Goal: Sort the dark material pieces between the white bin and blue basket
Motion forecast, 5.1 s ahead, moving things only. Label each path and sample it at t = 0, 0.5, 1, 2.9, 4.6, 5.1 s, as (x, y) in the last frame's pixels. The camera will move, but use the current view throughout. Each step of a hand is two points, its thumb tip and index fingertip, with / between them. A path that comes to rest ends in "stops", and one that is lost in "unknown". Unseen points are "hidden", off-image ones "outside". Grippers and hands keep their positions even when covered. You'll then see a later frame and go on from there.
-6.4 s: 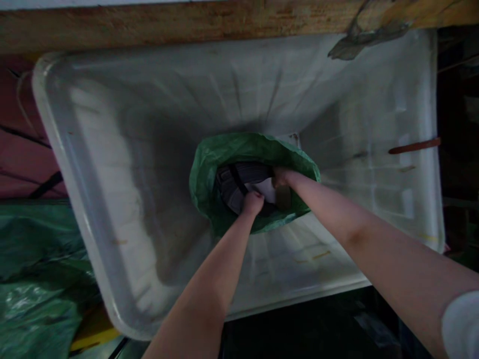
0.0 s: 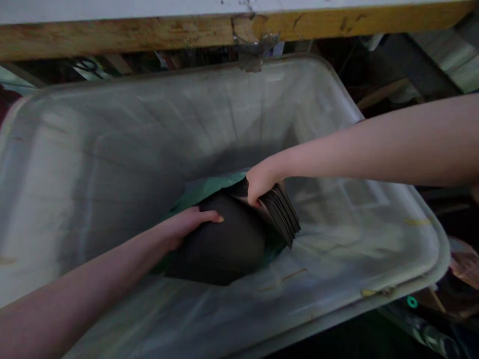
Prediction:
thick stack of dark material pieces: (236, 231) (277, 303) hidden hidden hidden hidden
left hand: (227, 221)/(226, 223) (234, 283)/(239, 271) unknown
right hand: (252, 187)/(269, 196) (333, 249)/(326, 251) unknown

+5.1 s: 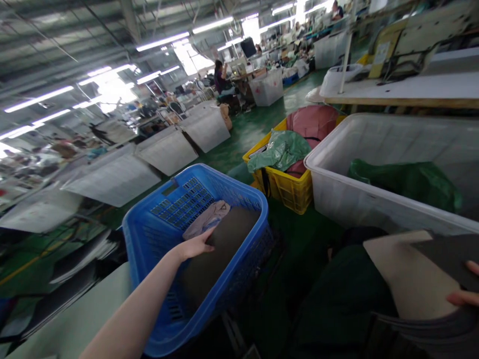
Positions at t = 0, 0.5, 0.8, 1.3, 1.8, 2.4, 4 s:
thin bundle of dark material pieces: (221, 249) (254, 237) (292, 222) hidden hidden hidden hidden

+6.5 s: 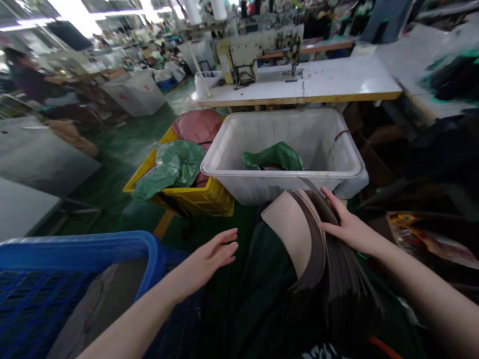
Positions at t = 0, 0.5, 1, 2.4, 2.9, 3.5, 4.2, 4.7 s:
thick stack of dark material pieces: (326, 261) (301, 258) (304, 257) (307, 248) stops
left hand: (235, 243)/(238, 230) (293, 219)/(293, 218) (298, 227)/(289, 219) (289, 234)/(289, 226) (283, 234)/(284, 219) (308, 240)/(297, 238) stops
right hand: (319, 221)/(323, 188) (322, 215)/(301, 215) (307, 215)/(304, 206) (301, 223)/(307, 199) stops

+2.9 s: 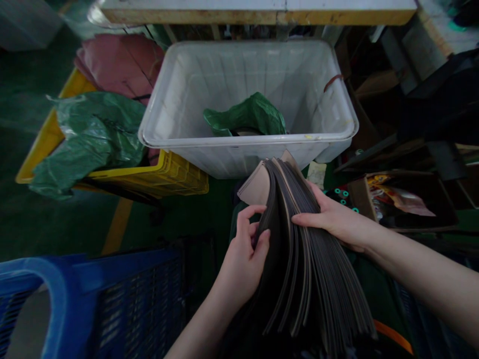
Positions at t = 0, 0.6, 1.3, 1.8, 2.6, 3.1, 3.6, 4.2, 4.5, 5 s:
left hand: (268, 233)/(267, 211) (304, 243)/(287, 235) (305, 242)/(289, 237) (302, 242)/(288, 237) (287, 242)/(285, 238) (278, 240)/(272, 241) (299, 243)/(298, 254) (319, 252)/(295, 258) (311, 250)/(296, 257) (312, 253)/(295, 257)
right hand: (296, 217)/(297, 177) (297, 214)/(298, 177) (299, 213)/(298, 176) (297, 214)/(296, 177) (296, 214)/(298, 177) (297, 214)/(297, 176) (297, 214)/(298, 177) (302, 209)/(299, 176) (303, 207)/(300, 177) (307, 208)/(303, 178)

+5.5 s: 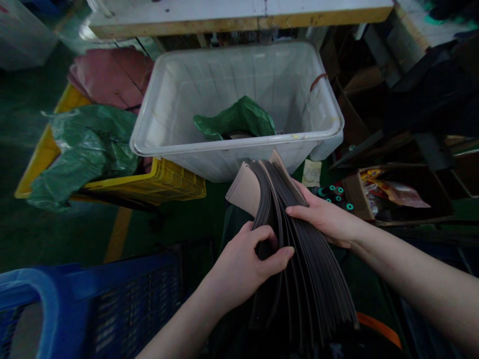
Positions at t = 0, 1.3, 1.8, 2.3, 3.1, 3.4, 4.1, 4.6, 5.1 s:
left hand: (290, 249)/(275, 255) (271, 249)/(284, 226) (302, 247)/(287, 253) (305, 247)/(289, 251) (292, 246)/(282, 254) (289, 245)/(278, 254) (281, 248)/(284, 220) (315, 245)/(299, 247) (309, 244)/(293, 247)
right hand: (289, 208)/(285, 178) (287, 216)/(284, 178) (289, 213)/(287, 177) (288, 212)/(289, 177) (293, 209)/(289, 176) (294, 209)/(289, 177) (295, 209)/(289, 176) (295, 201)/(291, 176) (294, 202)/(290, 178)

